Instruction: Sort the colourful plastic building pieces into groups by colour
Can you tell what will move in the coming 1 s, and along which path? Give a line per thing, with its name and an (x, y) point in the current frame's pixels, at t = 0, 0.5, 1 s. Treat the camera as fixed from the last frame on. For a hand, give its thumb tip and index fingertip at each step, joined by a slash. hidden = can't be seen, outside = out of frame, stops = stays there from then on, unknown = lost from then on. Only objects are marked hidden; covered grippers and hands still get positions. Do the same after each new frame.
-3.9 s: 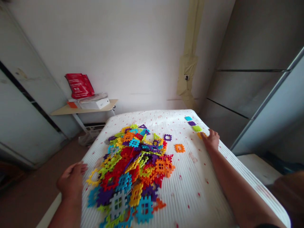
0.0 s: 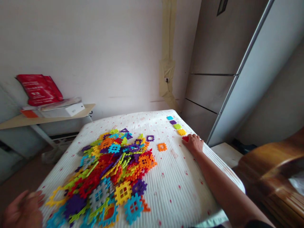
right hand: (184, 140)/(188, 138) (184, 138)/(188, 134) (145, 162)/(143, 159)

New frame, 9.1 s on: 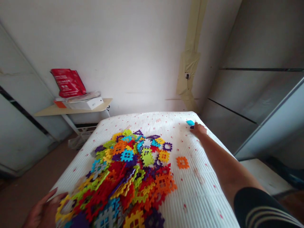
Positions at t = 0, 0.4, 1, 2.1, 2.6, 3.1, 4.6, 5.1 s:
grey plastic piece: hidden (159, 140) (149, 135) (150, 127) stops
purple solid square piece: (79, 222) (79, 222) (79, 222) (79, 222) (79, 222) (79, 222) (79, 222) outside
orange square frame piece: (182, 163) (182, 163) (182, 163) (182, 163) (182, 163) (182, 163) (175, 165) (174, 164)
right hand: (192, 130)/(195, 125) (167, 130)/(165, 125) (151, 133)/(149, 132) (150, 131)/(151, 126) (153, 127)/(155, 123) (179, 143)/(176, 141) (171, 153)/(169, 153) (171, 153)/(168, 154)

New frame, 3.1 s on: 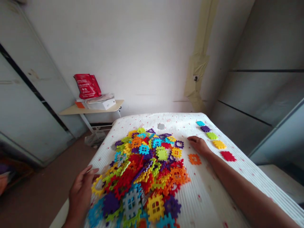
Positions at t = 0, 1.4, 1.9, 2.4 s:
orange square frame piece: (194, 159) (187, 161) stops
left hand: (94, 169)/(92, 166) (94, 198)/(94, 207) (112, 210)/(109, 209) unknown
right hand: (190, 141)/(187, 139) (184, 149)/(181, 150) stops

